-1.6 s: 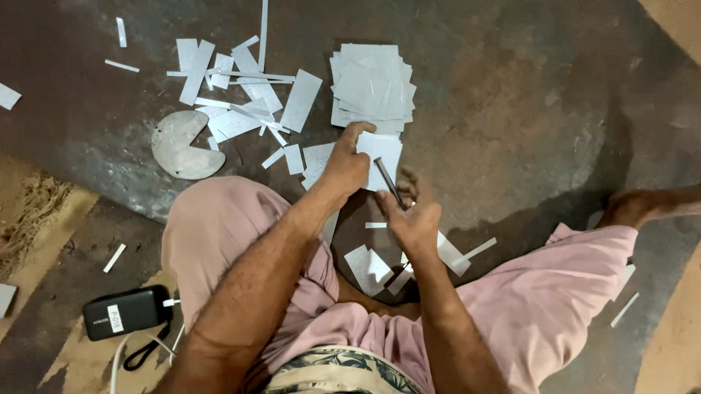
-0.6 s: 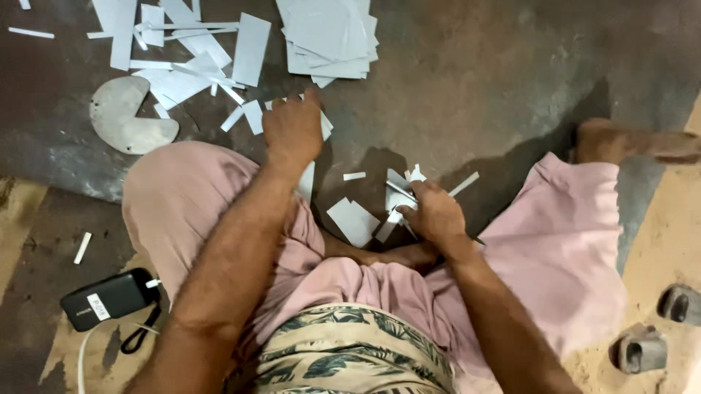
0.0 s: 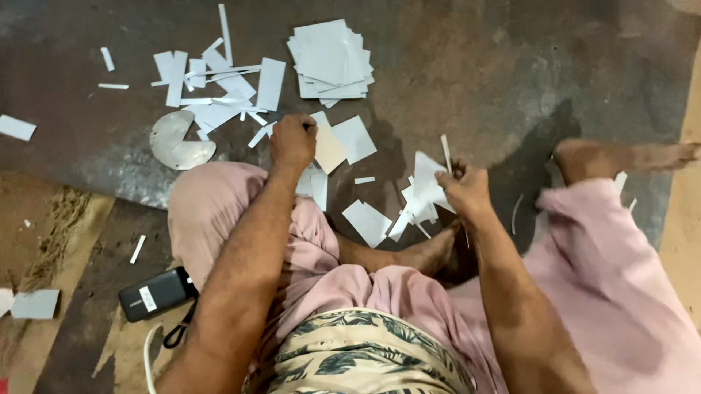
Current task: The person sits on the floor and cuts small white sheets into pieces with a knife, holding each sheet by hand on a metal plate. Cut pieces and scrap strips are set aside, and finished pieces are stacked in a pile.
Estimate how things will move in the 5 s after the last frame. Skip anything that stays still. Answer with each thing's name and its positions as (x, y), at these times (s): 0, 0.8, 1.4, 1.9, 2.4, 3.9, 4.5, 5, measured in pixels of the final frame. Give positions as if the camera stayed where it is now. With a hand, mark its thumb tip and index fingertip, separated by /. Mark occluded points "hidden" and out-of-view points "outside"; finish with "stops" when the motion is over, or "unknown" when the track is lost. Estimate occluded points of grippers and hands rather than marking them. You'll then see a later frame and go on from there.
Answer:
pointed metal scribing tool: (456, 189) (400, 135) (405, 144) (397, 162) (395, 165) (423, 152) (442, 145) (394, 120)
small heart-shaped metal template: (429, 178) (381, 132) (384, 136) (379, 148) (377, 149) stops
white square sheet: (326, 143) (289, 84) (381, 127) (381, 142) stops
left hand: (315, 124)/(317, 116) (281, 95)/(277, 91) (367, 134)/(371, 128) (358, 154)/(363, 149) (355, 156)/(356, 154) (379, 177)/(382, 153) stops
right hand: (435, 172)/(440, 167) (387, 124)/(394, 115) (385, 153)/(402, 126) (386, 164)/(394, 149) (385, 166)/(389, 155) (401, 138)/(396, 141) (403, 140)/(400, 141) (371, 136)/(367, 136)

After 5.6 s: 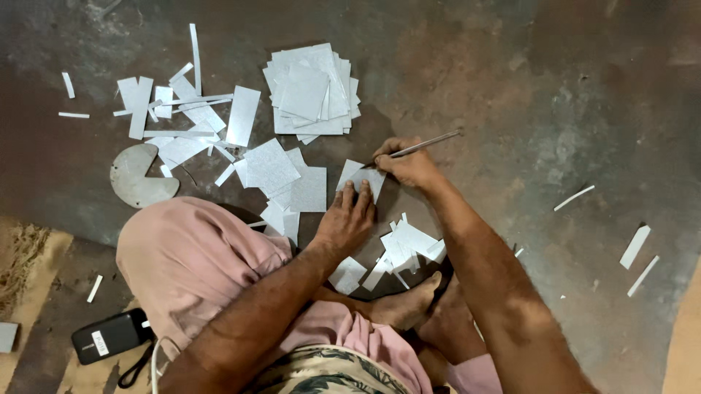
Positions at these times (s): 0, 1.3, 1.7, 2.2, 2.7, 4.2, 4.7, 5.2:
pointed metal scribing tool: (410, 150) (444, 217) (388, 155) (413, 188) (397, 193) (401, 207) (411, 206) (405, 202)
white square sheet: (360, 182) (360, 182) (360, 182) (360, 182) (365, 181) (375, 191) (385, 191) (377, 184)
few white square sheets: hidden hidden hidden (308, 188) (310, 183) (373, 195) (383, 196) (373, 180)
white rectangular sheet: (271, 167) (271, 167) (271, 167) (271, 167) (271, 167) (271, 167) (287, 181) (307, 179)
left hand: (366, 214)/(370, 189) (368, 212)/(371, 188) (368, 215)/(370, 190) (367, 214)/(369, 191) (347, 191)/(356, 171) (305, 182)/(279, 145) (298, 180)/(276, 154) (324, 166)/(325, 150)
right hand: (373, 159)/(371, 158) (397, 198)/(398, 197) (354, 169)/(355, 171) (385, 179)/(385, 181) (390, 191)/(392, 180) (386, 209)/(391, 210) (395, 211)/(401, 208) (387, 206)/(395, 202)

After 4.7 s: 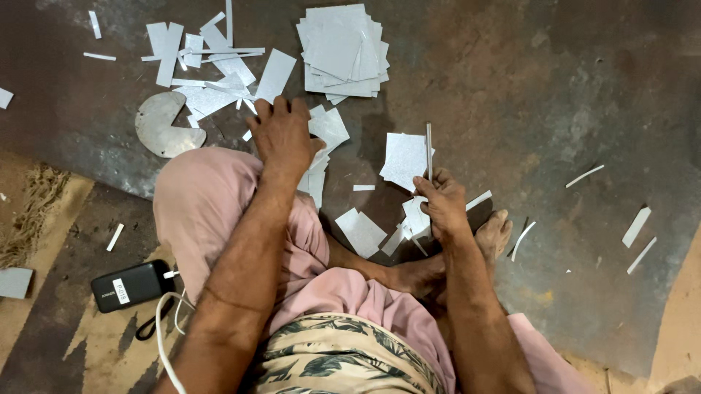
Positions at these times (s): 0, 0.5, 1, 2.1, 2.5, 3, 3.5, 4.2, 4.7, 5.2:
pointed metal scribing tool: (430, 175) (428, 168) (430, 171) (396, 162) (410, 101) (422, 131) (423, 161) (420, 145) (395, 166) (394, 174)
small heart-shaped metal template: hidden hidden hidden (400, 153) (400, 153) (400, 153) (406, 158) (393, 148) (376, 148) (380, 153)
white square sheet: (406, 159) (403, 148) (401, 150) (385, 151) (369, 94) (343, 45) stops
few white square sheets: (403, 165) (397, 146) (394, 152) (384, 153) (370, 97) hidden hidden hidden hidden hidden
white rectangular sheet: (325, 129) (352, 123) (364, 135) (381, 146) (361, 85) hidden hidden hidden hidden hidden
white square sheet: hidden hidden hidden hidden hidden (323, 132) (302, 122) (381, 143) (380, 147) (380, 153)
left hand: (320, 144)/(301, 116) (352, 127)/(351, 112) (360, 129)/(362, 126) (381, 138)/(383, 119) (337, 109)/(311, 82) (311, 136)/(305, 115) (301, 120)/(296, 112) (368, 141)/(373, 135) (360, 146)/(360, 136) (353, 160)/(359, 158)
right hand: (415, 179)/(420, 177) (410, 171)/(417, 169) (413, 171)/(418, 166) (375, 171)/(384, 167) (390, 100)/(397, 100) (398, 130)/(417, 135) (397, 160)/(426, 155) (398, 145)/(407, 145) (383, 170)/(394, 156) (383, 178)/(392, 164)

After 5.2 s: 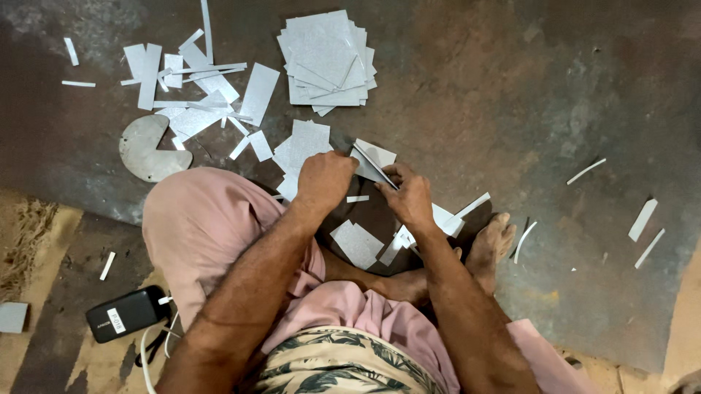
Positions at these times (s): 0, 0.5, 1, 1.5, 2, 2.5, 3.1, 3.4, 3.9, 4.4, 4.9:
pointed metal scribing tool: (389, 181) (385, 178) (454, 170) (419, 179) (428, 199) (392, 136) (390, 138) (398, 129) (420, 133) (418, 185) (411, 215)
left hand: (345, 169)/(352, 166) (364, 190)/(371, 166) (366, 193)/(367, 177) (369, 194)/(371, 174) (375, 191)/(377, 165) (374, 198)/(377, 171) (375, 198)/(374, 174) (375, 195)/(376, 169) (373, 193)/(376, 166) (369, 195)/(373, 173) (369, 193)/(374, 172)
right hand: (377, 185)/(386, 170) (383, 187)/(387, 172) (439, 151)/(424, 160) (394, 159)/(392, 158) (402, 192)/(400, 185) (358, 153)/(355, 152) (359, 157)/(357, 158) (365, 147)/(365, 146) (377, 137)/(379, 138) (386, 165)/(387, 163) (393, 199)/(393, 203)

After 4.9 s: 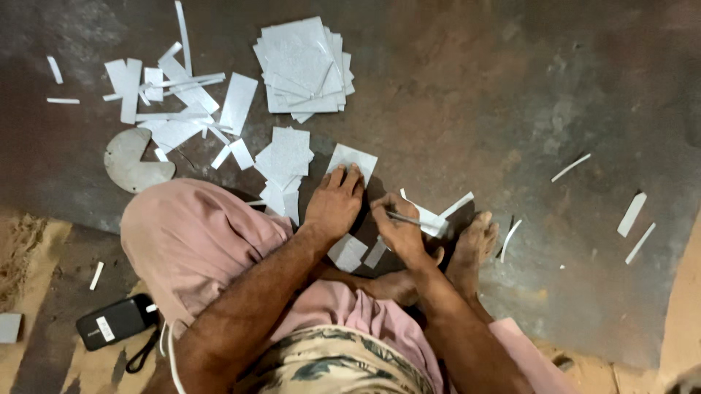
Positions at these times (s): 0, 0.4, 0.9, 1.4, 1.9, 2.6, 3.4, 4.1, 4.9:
pointed metal scribing tool: (398, 217) (374, 169) (433, 175) (408, 170) (416, 174) (427, 175) (368, 171) (376, 113) (376, 184)
small heart-shaped metal template: (350, 169) (354, 169) (356, 196) stops
white square sheet: (352, 165) (349, 167) (412, 170) (365, 166) (384, 160) (391, 158) (347, 168) (333, 104) (302, 56)
few white rectangular sheets: (290, 151) (292, 147) (277, 138) (321, 162) (339, 166) (334, 162) (344, 168) (328, 105) hidden
white square sheet: hidden hidden hidden (276, 153) (276, 153) (276, 153) (276, 153) (289, 143) (303, 131)
left hand: (354, 196)/(358, 175) (310, 162)/(278, 121) (282, 134)/(272, 126) (323, 151)/(329, 139) (347, 170)/(348, 150) (338, 147)/(337, 138) (356, 152)/(352, 140) (305, 137)/(275, 107) (291, 129)/(284, 117)
right hand: (378, 201)/(379, 205) (358, 185)/(375, 154) (413, 175)/(427, 181) (382, 168)/(393, 165) (398, 165)/(405, 167) (404, 166)/(416, 164) (346, 198)/(356, 178) (360, 111)/(362, 111) (359, 204)/(377, 187)

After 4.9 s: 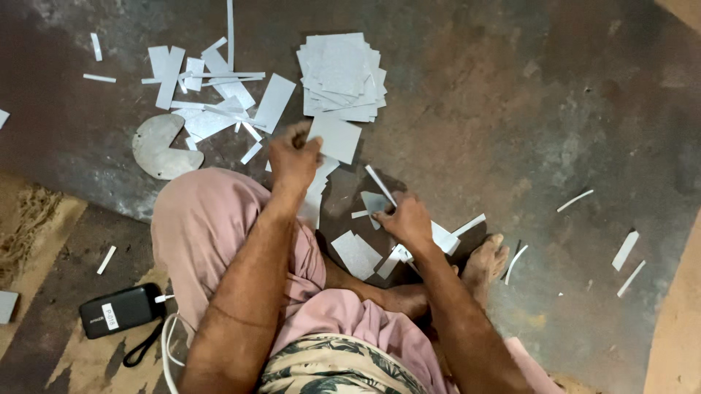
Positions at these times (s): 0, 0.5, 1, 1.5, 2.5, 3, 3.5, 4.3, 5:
pointed metal scribing tool: (391, 198) (411, 190) (408, 179) (391, 193) (382, 197) (444, 197) (409, 199) (393, 164) (403, 151)
small heart-shaped metal template: (375, 205) (396, 205) (383, 195) (372, 183) (367, 187) stops
white square sheet: (333, 139) (354, 167) (379, 185) (375, 179) (369, 182) stops
left hand: (321, 135)/(314, 123) (343, 162)/(347, 145) (372, 181)/(374, 171) (352, 184)/(357, 166) (365, 211)/(363, 203) (366, 211)/(369, 192) (370, 214)/(370, 196) (374, 216)/(375, 189) (368, 218)/(370, 197)
right hand: (373, 215)/(392, 201) (396, 201)/(409, 193) (387, 189)/(405, 172) (383, 201)/(393, 183) (379, 204)/(385, 186) (429, 176)/(413, 181) (389, 181)/(388, 179) (364, 172)/(360, 168) (368, 162)/(366, 162)

